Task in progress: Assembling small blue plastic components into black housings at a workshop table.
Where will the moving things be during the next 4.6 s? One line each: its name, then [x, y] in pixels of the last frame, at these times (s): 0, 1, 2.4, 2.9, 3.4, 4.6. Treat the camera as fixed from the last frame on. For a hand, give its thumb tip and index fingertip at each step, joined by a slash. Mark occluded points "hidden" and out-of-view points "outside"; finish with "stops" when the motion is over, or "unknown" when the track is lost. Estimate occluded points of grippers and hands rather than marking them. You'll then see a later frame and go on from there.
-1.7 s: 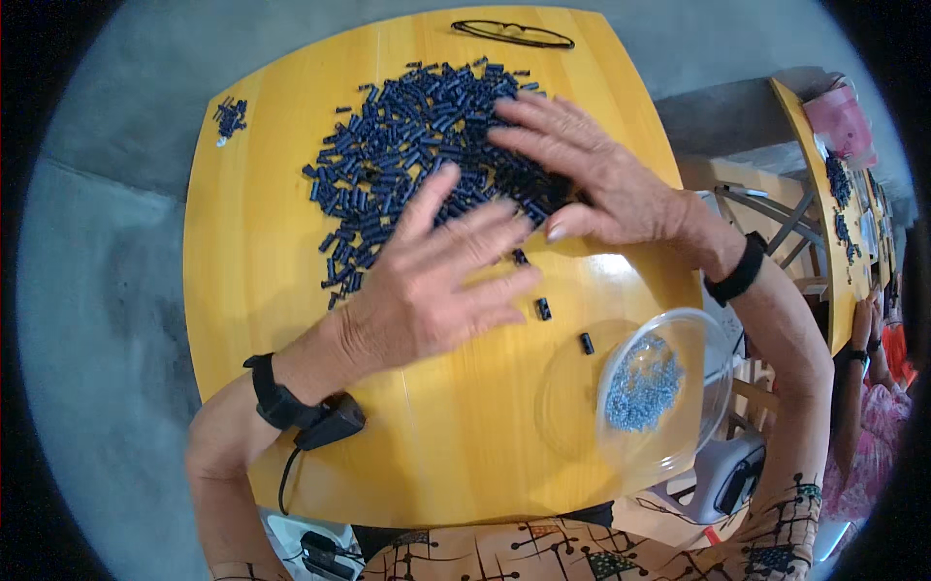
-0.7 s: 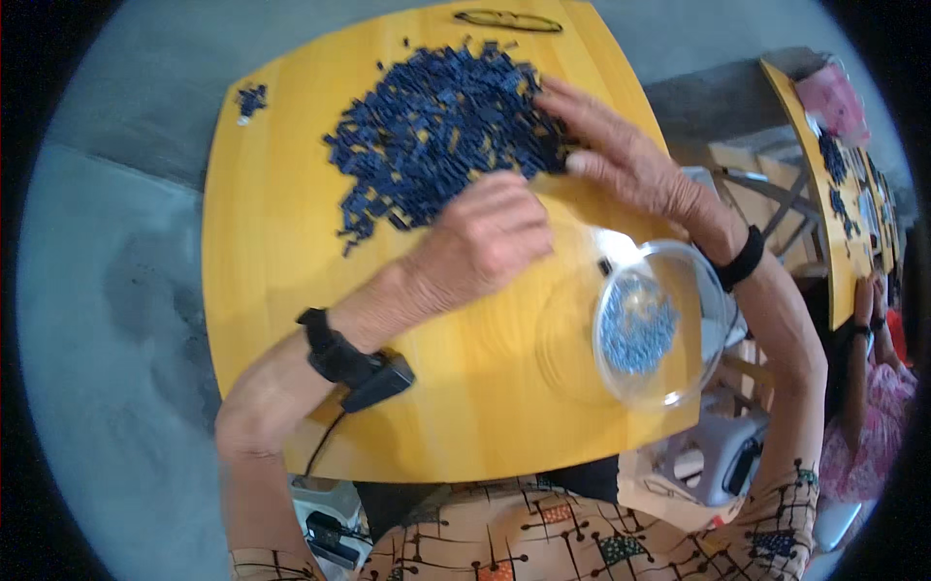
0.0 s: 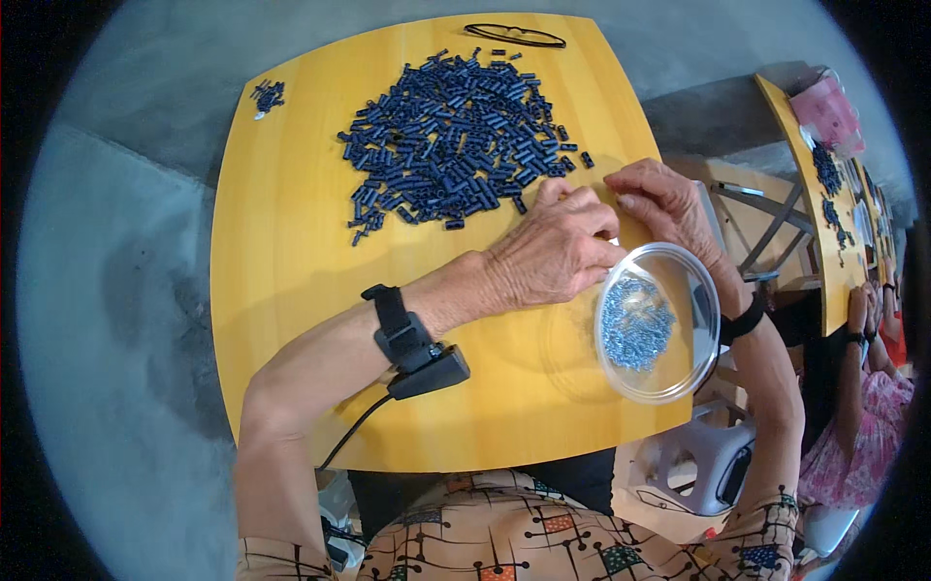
left hand: [606, 274]/[620, 262] [391, 199]/[396, 187] [364, 264]/[366, 254] [457, 277]/[460, 257] [483, 275]/[484, 261] [490, 269]/[497, 255]
right hand: [628, 200]/[619, 184] [767, 347]/[758, 335] [739, 359]/[750, 337] [739, 373]/[734, 358] [641, 305]/[632, 295] [622, 302]/[609, 308]

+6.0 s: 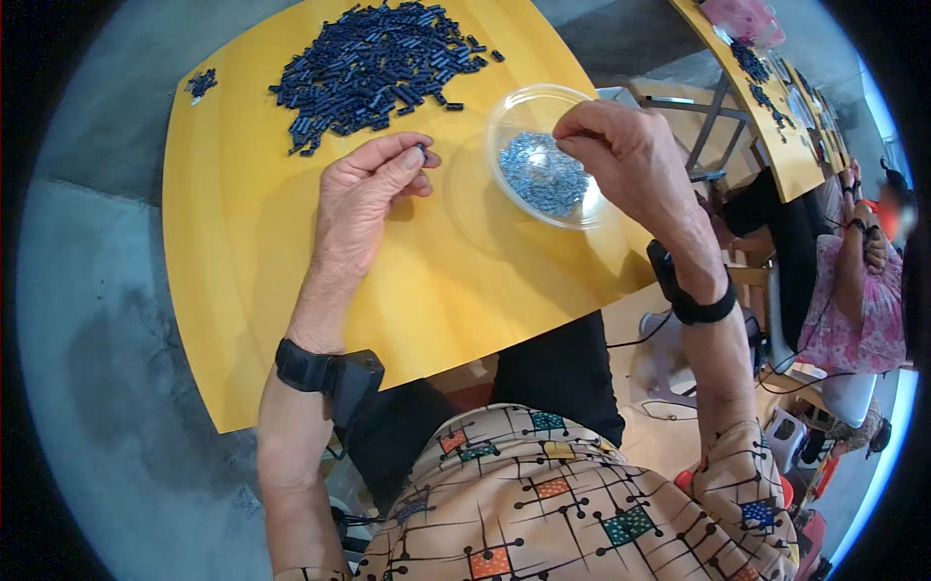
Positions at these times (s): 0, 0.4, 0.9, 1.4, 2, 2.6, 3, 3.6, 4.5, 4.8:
dark blue plastic housing: hidden hidden hidden hidden hidden hidden [304, 145] [438, 337] [441, 342] [437, 370]
small metal spring: hidden hidden hidden [597, 167] [590, 169] [591, 179] [585, 258] [488, 346] [471, 365] [507, 373]
left hand: [414, 154]/[423, 141] [426, 165]/[434, 155] [376, 150]/[380, 140] [266, 147]/[266, 136] [298, 139]/[289, 146] [303, 142]/[293, 141] [296, 153]/[299, 145] [431, 351]/[434, 317] [413, 347]/[427, 313] [416, 380]/[432, 345]
right hand: [572, 138]/[568, 129] [569, 147]/[565, 143] [575, 151]/[570, 144] [603, 172]/[597, 153] [597, 179]/[591, 160] [598, 187]/[596, 169] [590, 257]/[585, 237] [509, 340]/[478, 312] [498, 356]/[466, 342] [527, 369]/[505, 349]

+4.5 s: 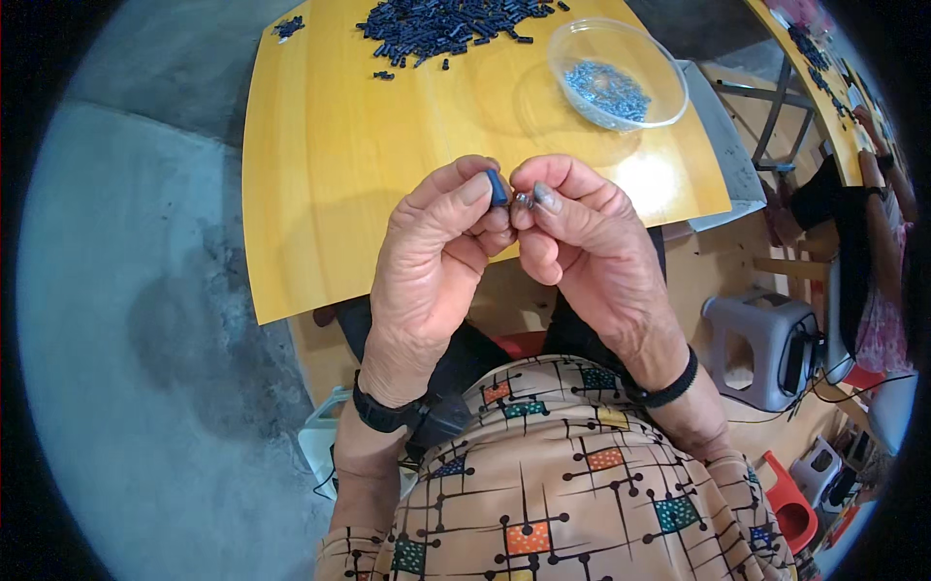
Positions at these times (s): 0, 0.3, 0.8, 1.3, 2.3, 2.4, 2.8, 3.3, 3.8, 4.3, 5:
dark blue plastic housing: [496, 187] [488, 206] [536, 244] [553, 243] [548, 224] [544, 219] [531, 207] [533, 205] [537, 220] [528, 213] [508, 185]
small metal spring: [522, 199] [558, 217] [561, 249] [572, 250] [583, 235] [577, 228] [557, 210] [547, 204] hidden hidden hidden
left hand: [469, 184]/[486, 161] [466, 209]/[487, 182] [525, 247]/[525, 207] [535, 248]/[530, 198] [535, 224]/[535, 197] [529, 220]/[532, 193] [518, 210]/[517, 186] [516, 209]/[517, 185] [523, 223]/[523, 203] [516, 213]/[513, 180] [501, 188]/[502, 157]
right hand: [550, 189]/[519, 176] [578, 209]/[558, 193] [583, 236]/[566, 228] [589, 245]/[564, 233] [609, 229]/[573, 220] [604, 220]/[569, 216] [576, 199]/[554, 194] [563, 195]/[550, 189] [546, 220]/[555, 213] [540, 213]/[538, 202] [516, 177]/[518, 165]

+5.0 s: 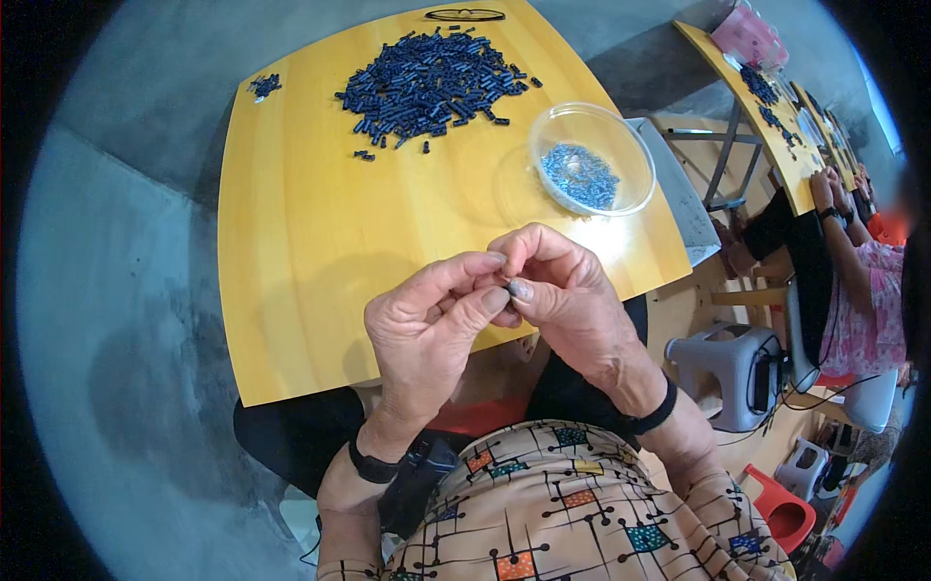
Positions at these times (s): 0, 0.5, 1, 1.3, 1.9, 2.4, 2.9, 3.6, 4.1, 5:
dark blue plastic housing: [505, 289] [462, 261] [439, 253] [400, 227] [385, 231] [378, 242] [405, 251] [411, 258] [413, 258] [420, 265]
dark blue plastic plunger: hidden hidden hidden [411, 151] [412, 182] [414, 214] [426, 246] [431, 252] [432, 254] [434, 263]
left hand: [499, 292]/[498, 261] [448, 257]/[448, 232] [424, 253]/[426, 230] [384, 235]/[394, 218] [368, 238]/[382, 222] [361, 246]/[375, 228] [388, 252]/[399, 238] [398, 259]/[402, 244] [398, 261]/[404, 243] [406, 267]/[406, 255]
right hand: [514, 284]/[514, 270] [477, 253]/[460, 243] [446, 245]/[436, 239] [439, 177]/[434, 162] [430, 149]/[435, 138] [426, 195]/[405, 204] [445, 232]/[422, 234] [443, 243]/[426, 241] [446, 245]/[430, 243] [442, 253]/[432, 251]

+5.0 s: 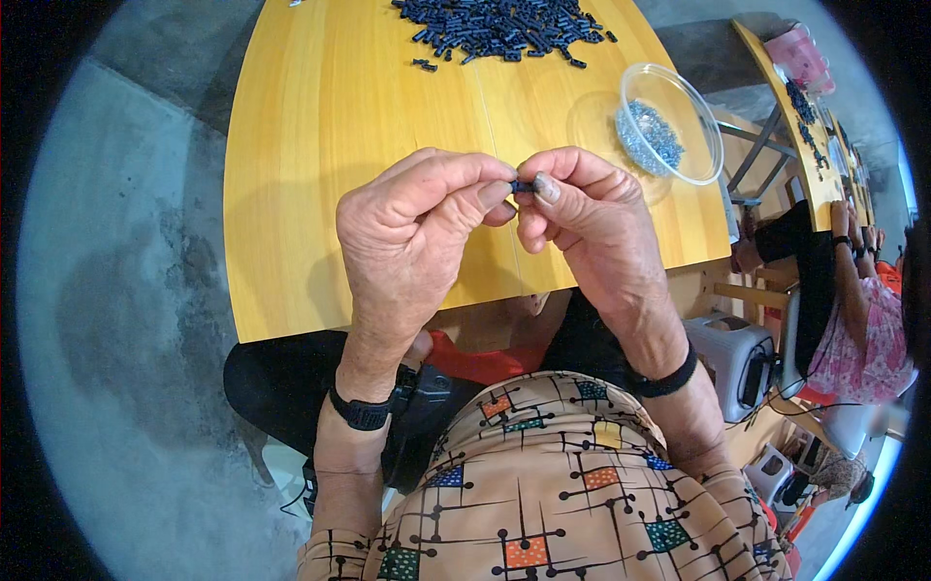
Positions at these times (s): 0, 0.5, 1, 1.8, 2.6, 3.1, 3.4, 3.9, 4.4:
dark blue plastic housing: [514, 186] [528, 193] [525, 186] [560, 204] [580, 210] [595, 219] [603, 239] [542, 201] [555, 231]
dark blue plastic plunger: [527, 187] [540, 198] [542, 201] [570, 218] [595, 233] [611, 232] [621, 253] hidden hidden
left hand: [496, 185]/[497, 171] [514, 188]/[510, 159] [512, 177]/[501, 139] [537, 195]/[554, 204] [571, 223]/[581, 218] [581, 226]/[592, 218] [596, 261]/[596, 241] [529, 207]/[547, 226] [520, 226]/[534, 250]
right hand: [541, 178]/[524, 173] [553, 191]/[524, 170] [551, 200]/[509, 163] [566, 246]/[523, 175] [582, 284]/[545, 193] [582, 276]/[547, 216] [599, 328]/[545, 244] [533, 226]/[511, 209] [562, 250]/[541, 244]

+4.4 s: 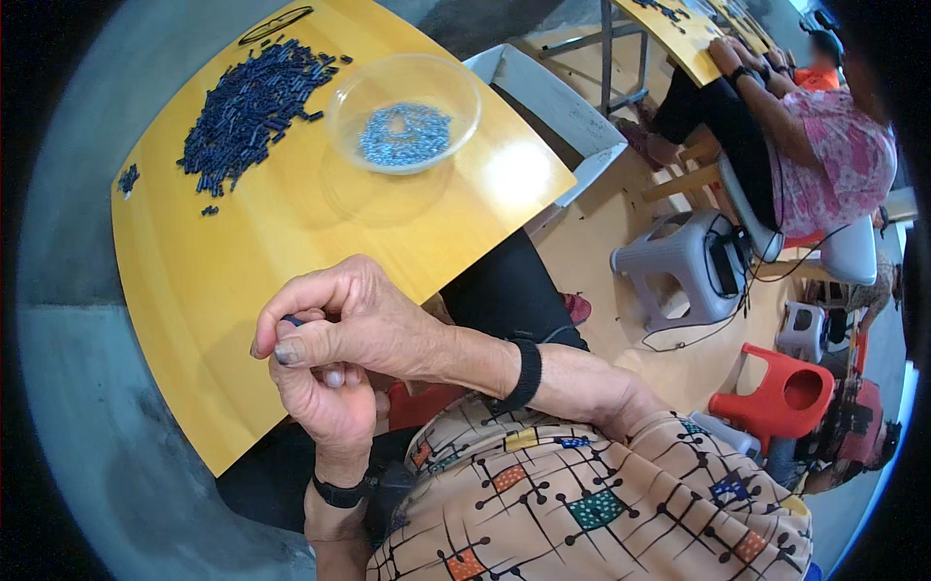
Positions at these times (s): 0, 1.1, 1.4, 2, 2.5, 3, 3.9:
dark blue plastic housing: [292, 321] [609, 186] [590, 170] hidden hidden hidden hidden
dark blue plastic plunger: hidden [614, 193] [592, 175] hidden hidden hidden hidden
left hand: [269, 334]/[303, 336] [302, 284]/[308, 281] [271, 291]/[276, 286] [210, 226]/[205, 202] [231, 212]/[221, 192] [220, 229]/[212, 209] [206, 195]/[204, 182]
right hand: [277, 348]/[274, 346] [640, 169]/[600, 159] [630, 153]/[592, 148] [623, 96]/[601, 92] [459, 243]/[443, 226] [442, 211]/[418, 195] [429, 111]/[413, 94]

